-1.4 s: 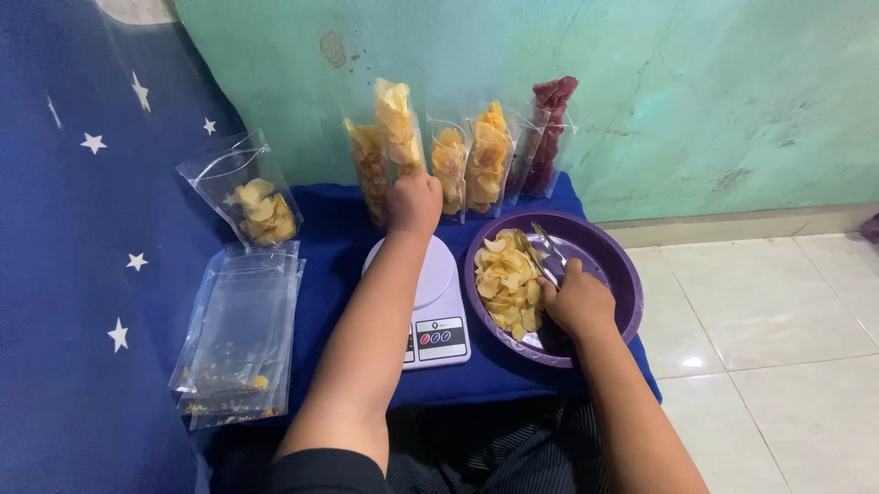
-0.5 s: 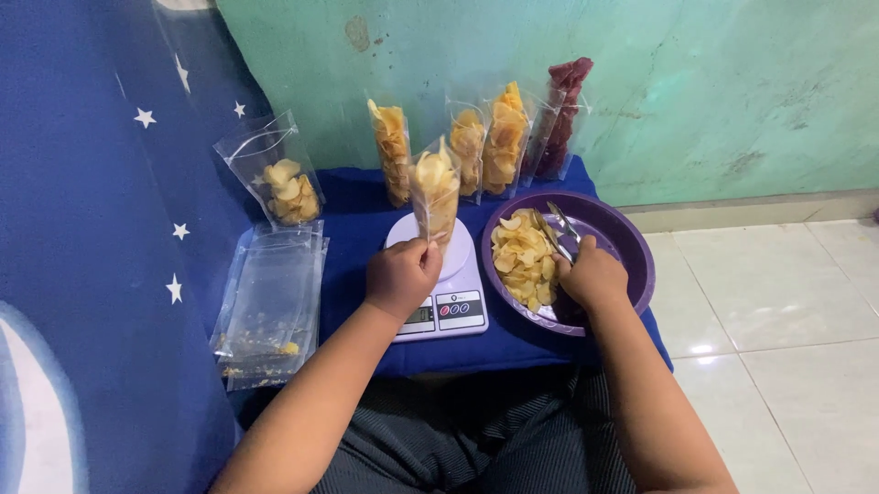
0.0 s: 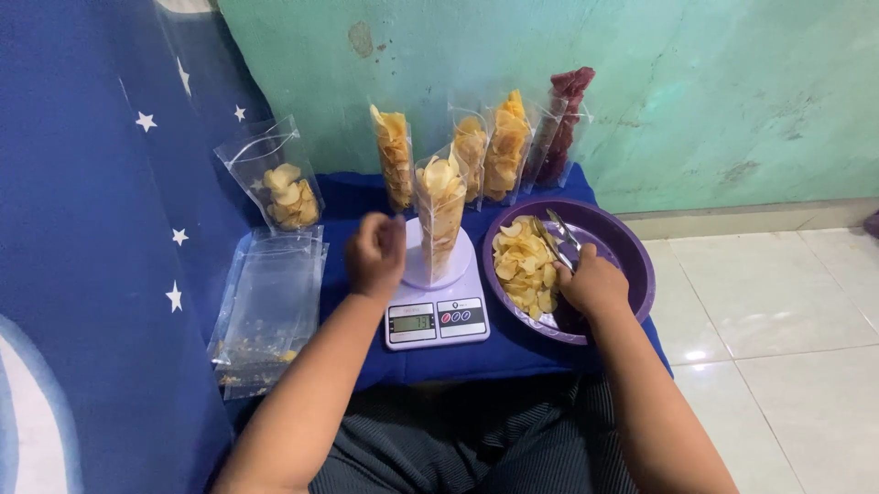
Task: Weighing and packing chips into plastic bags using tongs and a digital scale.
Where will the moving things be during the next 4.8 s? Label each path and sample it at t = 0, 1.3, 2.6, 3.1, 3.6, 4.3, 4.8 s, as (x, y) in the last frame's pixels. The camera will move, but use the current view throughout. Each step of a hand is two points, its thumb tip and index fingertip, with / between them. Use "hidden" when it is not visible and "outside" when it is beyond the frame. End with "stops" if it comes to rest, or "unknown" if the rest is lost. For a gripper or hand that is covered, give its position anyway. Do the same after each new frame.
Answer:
clear bag of pale yellow chips: (439, 214) (439, 214) (423, 213) (392, 238) (391, 251) stops
clear bag of orange chips: (394, 159) (424, 139) (418, 162) stops
metal tongs: (562, 242) (554, 243) (555, 243) (563, 242) (562, 243) (516, 257) (518, 254)
left hand: (401, 221)/(392, 231) (409, 151)/(419, 170) (454, 252)/(410, 212) (376, 270)/(360, 227) (364, 275)/(360, 237) (369, 274)/(358, 238) (372, 275)/(357, 239)
right hand: (560, 266)/(584, 264) (552, 263)/(575, 262) (552, 264)/(576, 265) (560, 263)/(584, 263) (554, 260)/(581, 251) (528, 260)/(519, 244) (530, 254)/(518, 241)

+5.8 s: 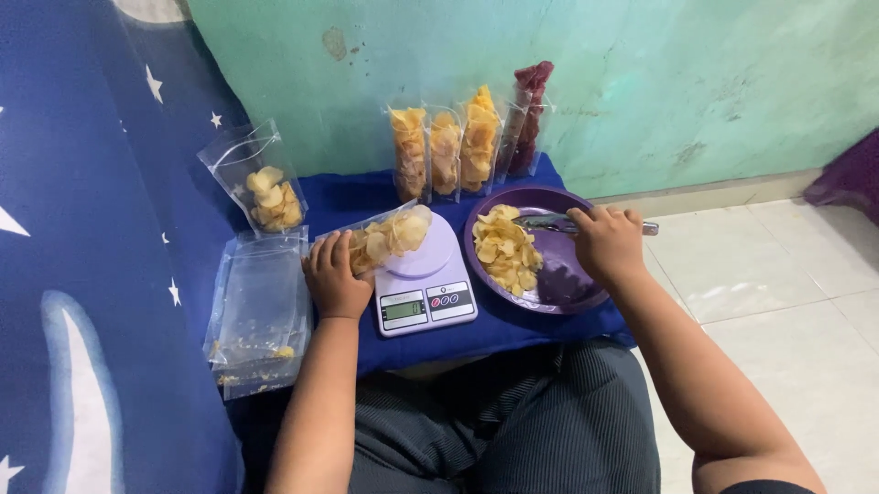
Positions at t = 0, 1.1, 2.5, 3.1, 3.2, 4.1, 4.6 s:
metal tongs: (570, 222) (513, 225) (527, 212) (566, 220) (554, 216) (506, 235) (493, 227)
right hand: (578, 232)/(572, 214) (518, 239)/(513, 212) (533, 234)/(543, 220) (567, 234)/(586, 228) (556, 234)/(570, 218) (516, 240)/(511, 218) (501, 226)/(497, 216)

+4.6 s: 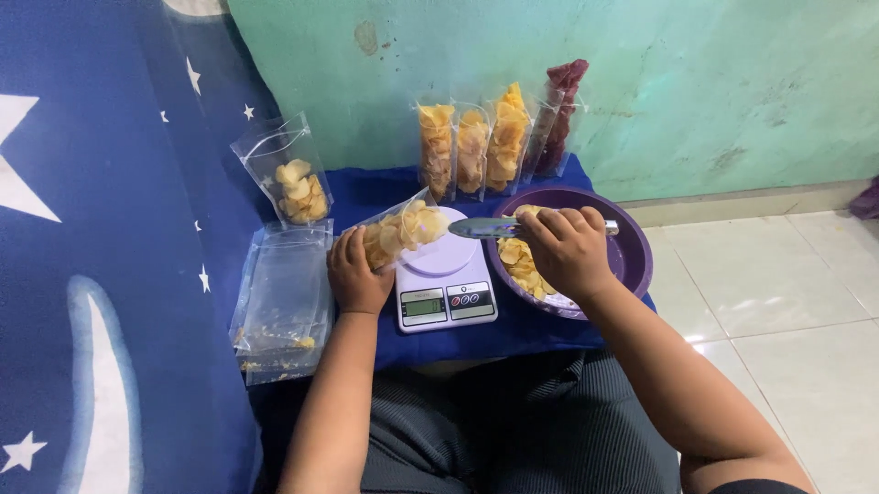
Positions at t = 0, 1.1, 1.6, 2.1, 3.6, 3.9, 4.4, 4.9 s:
metal tongs: (516, 228) (592, 232) (571, 219) (512, 231) (517, 220) (558, 209) (581, 225) (551, 221)
right hand: (525, 227)/(521, 216) (597, 240)/(596, 225) (577, 235)/(574, 203) (519, 243)/(516, 217) (531, 221)/(523, 209) (567, 213)/(563, 198) (592, 234)/(586, 217) (563, 239)/(559, 206)

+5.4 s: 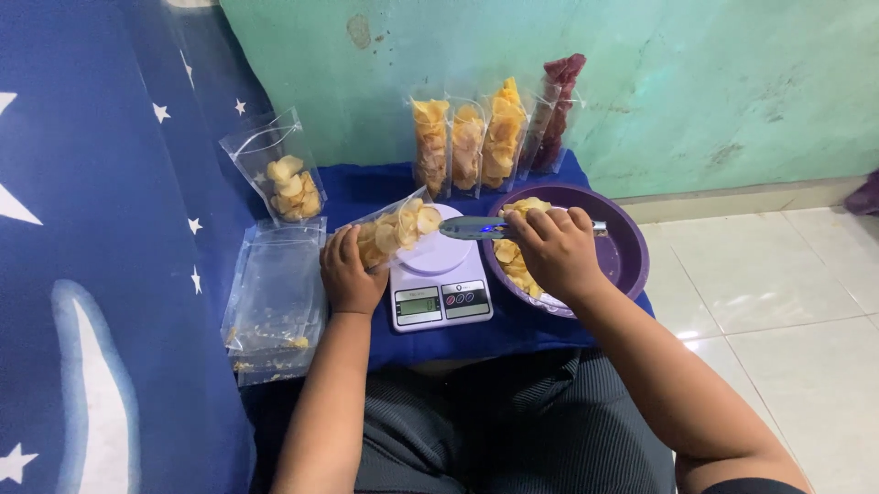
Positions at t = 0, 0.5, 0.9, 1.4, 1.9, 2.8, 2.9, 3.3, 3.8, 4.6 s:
metal tongs: (507, 228) (509, 227) (507, 225) (507, 226) (507, 227) (580, 222) (581, 223) (586, 220) (571, 217) (511, 229)
right hand: (516, 230)/(509, 213) (517, 230)/(511, 216) (517, 228)/(511, 214) (513, 239)/(511, 212) (515, 239)/(512, 215) (591, 237)/(586, 217) (592, 239)/(589, 217) (595, 233)/(595, 210) (588, 226)/(581, 208) (520, 242)/(516, 216)

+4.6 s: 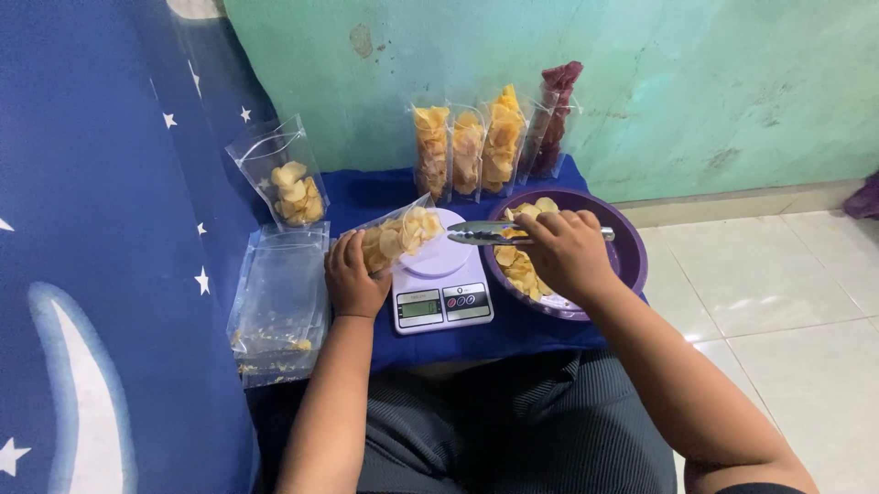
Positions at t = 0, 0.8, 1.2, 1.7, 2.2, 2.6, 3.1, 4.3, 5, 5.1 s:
metal tongs: (514, 233) (515, 236) (566, 217) (591, 221) (513, 235) (513, 231) (511, 235) (595, 229) (516, 239) (513, 239)
right hand: (523, 245)/(518, 220) (526, 238)/(518, 225) (578, 227)/(569, 207) (601, 232)/(596, 208) (524, 240)/(516, 221) (523, 234)/(513, 216) (519, 237)/(504, 219) (609, 232)/(600, 218) (527, 242)/(518, 226) (524, 242)/(514, 224)

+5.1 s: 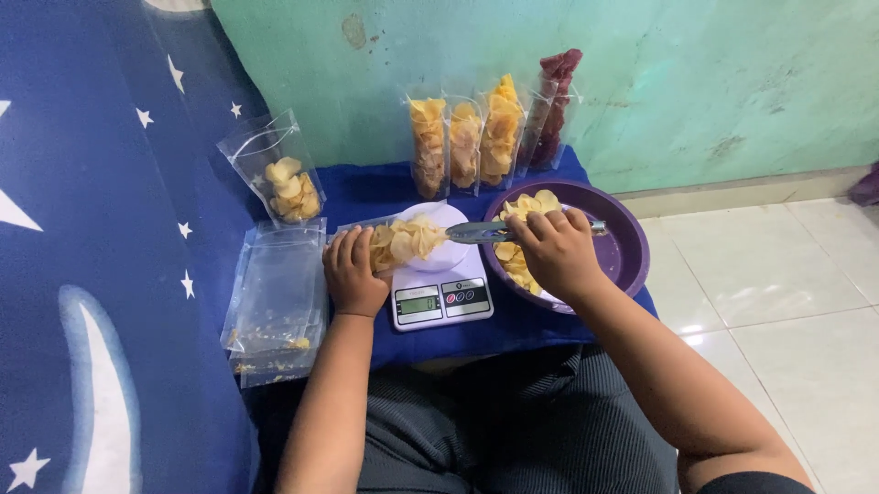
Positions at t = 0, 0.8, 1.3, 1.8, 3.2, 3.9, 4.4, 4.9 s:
clear bag of pale yellow chips: (394, 242) (392, 240) (393, 239) (391, 240) (390, 233) (384, 225) (424, 190) (425, 193)
metal tongs: (510, 232) (589, 221) (525, 231) (494, 230) (609, 221) (577, 224) stops
left hand: (380, 258)/(373, 227) (383, 257)/(370, 226) (386, 260)/(371, 228) (386, 263)/(369, 229) (385, 255)/(364, 228) (387, 242)/(358, 218) (449, 224)/(417, 208) (359, 235)/(369, 234)
right hand: (521, 234)/(511, 217) (599, 237)/(596, 209) (534, 243)/(526, 221) (507, 233)/(496, 218) (616, 235)/(620, 238) (574, 240)/(599, 231) stops

